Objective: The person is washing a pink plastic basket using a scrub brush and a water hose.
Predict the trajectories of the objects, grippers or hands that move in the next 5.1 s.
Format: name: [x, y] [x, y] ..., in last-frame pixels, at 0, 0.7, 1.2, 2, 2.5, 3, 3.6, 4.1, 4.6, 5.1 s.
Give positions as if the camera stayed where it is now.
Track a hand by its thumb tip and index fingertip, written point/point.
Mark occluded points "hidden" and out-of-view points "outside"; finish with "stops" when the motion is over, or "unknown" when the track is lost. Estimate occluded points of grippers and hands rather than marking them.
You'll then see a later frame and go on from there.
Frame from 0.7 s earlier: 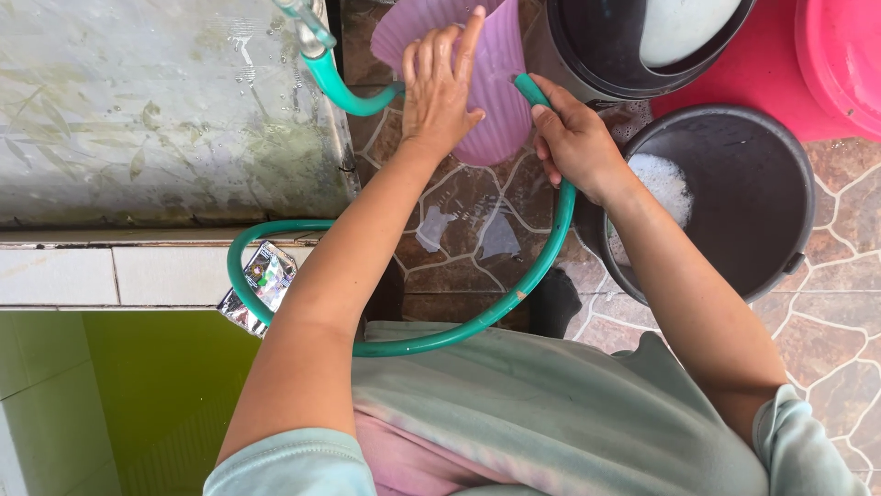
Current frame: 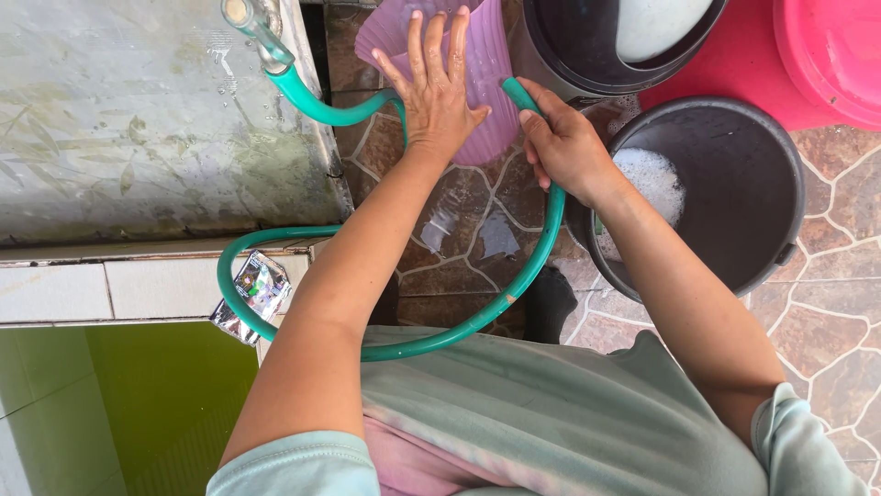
pink plastic basket: [457, 72] [460, 71] [452, 80] [462, 148] [477, 133] [470, 98] [474, 122] [462, 143] stops
green water hose: [515, 292] [515, 295] [517, 297] [545, 351] [539, 355] [523, 359] [458, 304] [493, 178] [448, 158] [482, 159]
left hand: [491, 110]/[458, 12] [491, 110]/[461, 13] [485, 110]/[478, 74] [469, 173]/[465, 166] [465, 90]/[460, 91] [492, 174]/[488, 171] [475, 189]/[494, 180] [479, 215]/[490, 174] [444, 184]/[452, 138] [469, 179]/[480, 147]
right hand: [523, 116]/[516, 83] [520, 122]/[511, 86] [523, 114]/[513, 72] [550, 162]/[522, 117] [537, 152]/[513, 119] [531, 149]/[513, 125] [515, 132]/[511, 110] [505, 71]/[497, 92] [463, 76]/[450, 68] [539, 71]/[518, 50]

